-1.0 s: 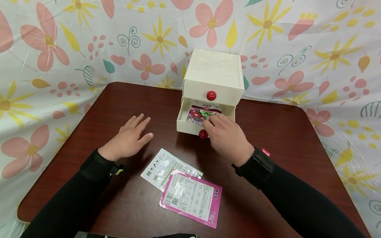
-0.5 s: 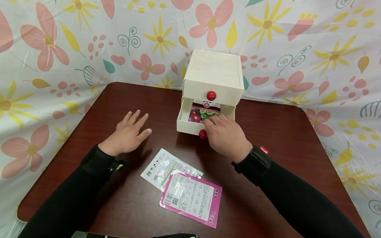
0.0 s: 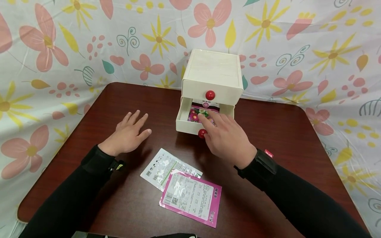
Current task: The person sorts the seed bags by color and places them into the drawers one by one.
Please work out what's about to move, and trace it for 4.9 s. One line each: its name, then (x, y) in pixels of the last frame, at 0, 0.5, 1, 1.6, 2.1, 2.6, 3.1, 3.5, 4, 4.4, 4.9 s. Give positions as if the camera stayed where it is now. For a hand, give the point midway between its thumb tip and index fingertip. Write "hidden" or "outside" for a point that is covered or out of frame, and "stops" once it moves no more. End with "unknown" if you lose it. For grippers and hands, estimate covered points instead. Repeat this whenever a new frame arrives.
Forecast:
left hand: (153, 122) (155, 126) (156, 131) (162, 154) (169, 164) (173, 173) (175, 178) (177, 180) (178, 183) (179, 184) (182, 184)
right hand: (208, 125) (208, 136) (216, 151) (225, 163) (229, 175) (228, 185) (227, 189) (224, 191) (220, 193) (217, 192) (212, 192)

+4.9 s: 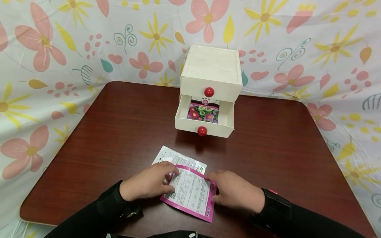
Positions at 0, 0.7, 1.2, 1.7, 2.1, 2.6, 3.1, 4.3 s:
pink flower seed packet: (189, 192) (190, 191) (190, 193) (188, 188) (187, 184) (186, 178) (187, 174) (187, 165)
left hand: (182, 183) (188, 179) (192, 181) (189, 176) (184, 170) (180, 163) (178, 160) (168, 148)
right hand: (212, 190) (211, 189) (212, 186) (212, 182) (211, 179) (210, 174) (212, 170) (216, 166)

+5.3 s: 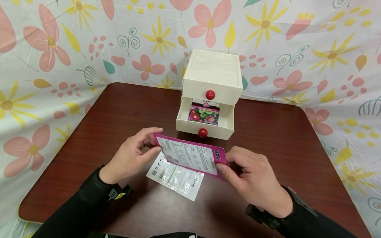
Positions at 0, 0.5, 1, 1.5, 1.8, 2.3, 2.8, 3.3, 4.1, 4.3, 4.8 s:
pink flower seed packet: (190, 155) (194, 146) (204, 142) (209, 135) (209, 133) (210, 130) (207, 129) (205, 125) (203, 118) (204, 116) (205, 114)
left hand: (168, 141) (164, 139) (163, 139) (161, 139) (159, 136) (156, 133) unknown
right hand: (224, 168) (235, 165) (241, 162) (236, 155) (234, 152) (232, 144) (225, 142) (219, 139) (215, 128) (216, 126) (216, 125)

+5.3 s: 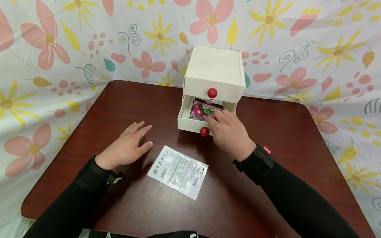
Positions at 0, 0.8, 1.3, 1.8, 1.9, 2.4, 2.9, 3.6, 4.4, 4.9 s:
left hand: (156, 135) (157, 134) (158, 137) (160, 137) (162, 135) (172, 113) (181, 87) (195, 77) stops
right hand: (215, 122) (213, 125) (216, 134) (219, 143) (218, 145) (216, 149) (214, 150) (212, 150) (209, 140) (209, 135)

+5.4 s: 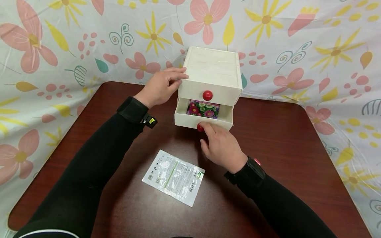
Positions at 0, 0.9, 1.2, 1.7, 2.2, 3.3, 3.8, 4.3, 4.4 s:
cream middle drawer with red knob: (203, 120) (205, 112) (205, 111) (205, 108) stops
right hand: (207, 132) (210, 123) (212, 120) (214, 117) (214, 117) (213, 120) (214, 129) stops

